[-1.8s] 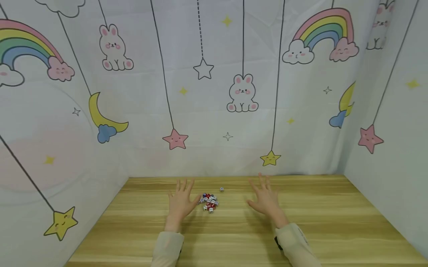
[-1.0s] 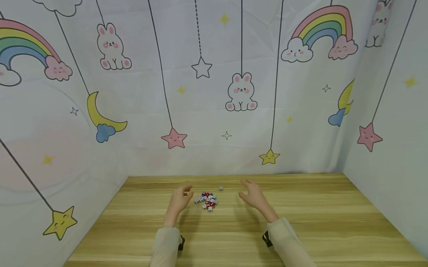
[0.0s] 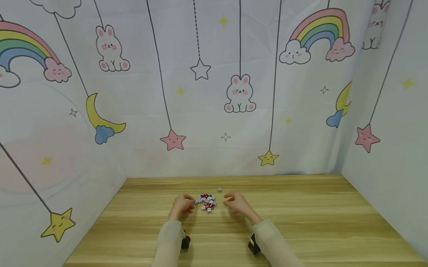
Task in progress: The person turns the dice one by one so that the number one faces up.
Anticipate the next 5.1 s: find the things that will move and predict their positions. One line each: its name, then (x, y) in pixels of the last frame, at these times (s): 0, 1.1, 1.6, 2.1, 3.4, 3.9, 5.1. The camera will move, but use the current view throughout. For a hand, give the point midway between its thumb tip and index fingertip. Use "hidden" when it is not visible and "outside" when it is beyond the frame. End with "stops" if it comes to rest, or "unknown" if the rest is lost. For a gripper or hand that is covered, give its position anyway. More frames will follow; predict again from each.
white die: (219, 190) (219, 190) (220, 190) (229, 193) (235, 197) (235, 199) (239, 199)
right hand: (220, 198) (217, 188) (216, 188) (226, 193) (230, 197) (231, 199) (236, 199)

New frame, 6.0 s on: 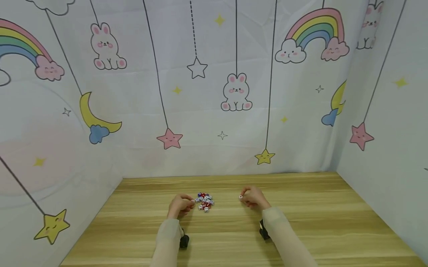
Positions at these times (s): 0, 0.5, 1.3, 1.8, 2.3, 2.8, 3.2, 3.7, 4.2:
right hand: (237, 197) (230, 196) (216, 198) (209, 201) (209, 201) stops

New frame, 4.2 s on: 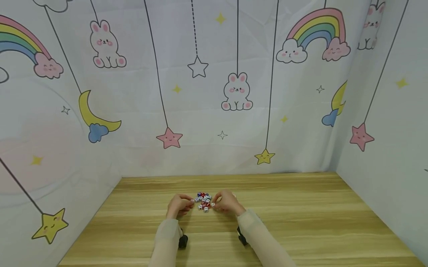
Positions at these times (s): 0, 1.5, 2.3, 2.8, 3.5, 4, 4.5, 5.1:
white die: (213, 204) (214, 205) (217, 205) (221, 202) hidden hidden hidden hidden

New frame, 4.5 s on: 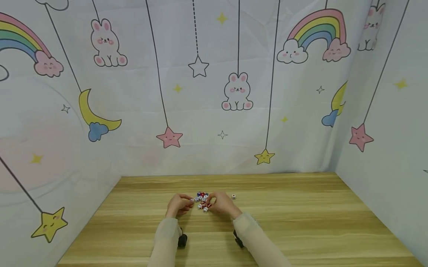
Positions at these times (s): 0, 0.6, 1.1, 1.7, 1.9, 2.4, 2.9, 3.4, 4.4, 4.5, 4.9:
red die: (209, 205) (210, 206) (213, 206) (214, 208) (213, 209) (213, 209) (214, 209) (216, 207) (225, 198) stops
right hand: (205, 206) (206, 207) (207, 207) (209, 207) (209, 205) (209, 207) (210, 210) (212, 207) (219, 197) (217, 197) (207, 203)

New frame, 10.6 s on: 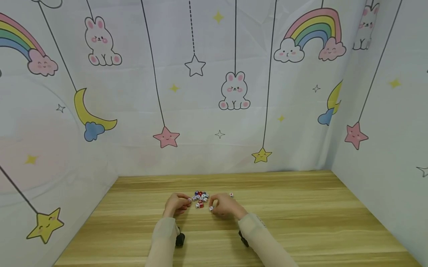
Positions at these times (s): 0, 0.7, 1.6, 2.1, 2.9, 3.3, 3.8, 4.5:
right hand: (208, 208) (207, 207) (210, 208) (215, 204) (201, 203) (199, 204) (200, 207) (204, 207)

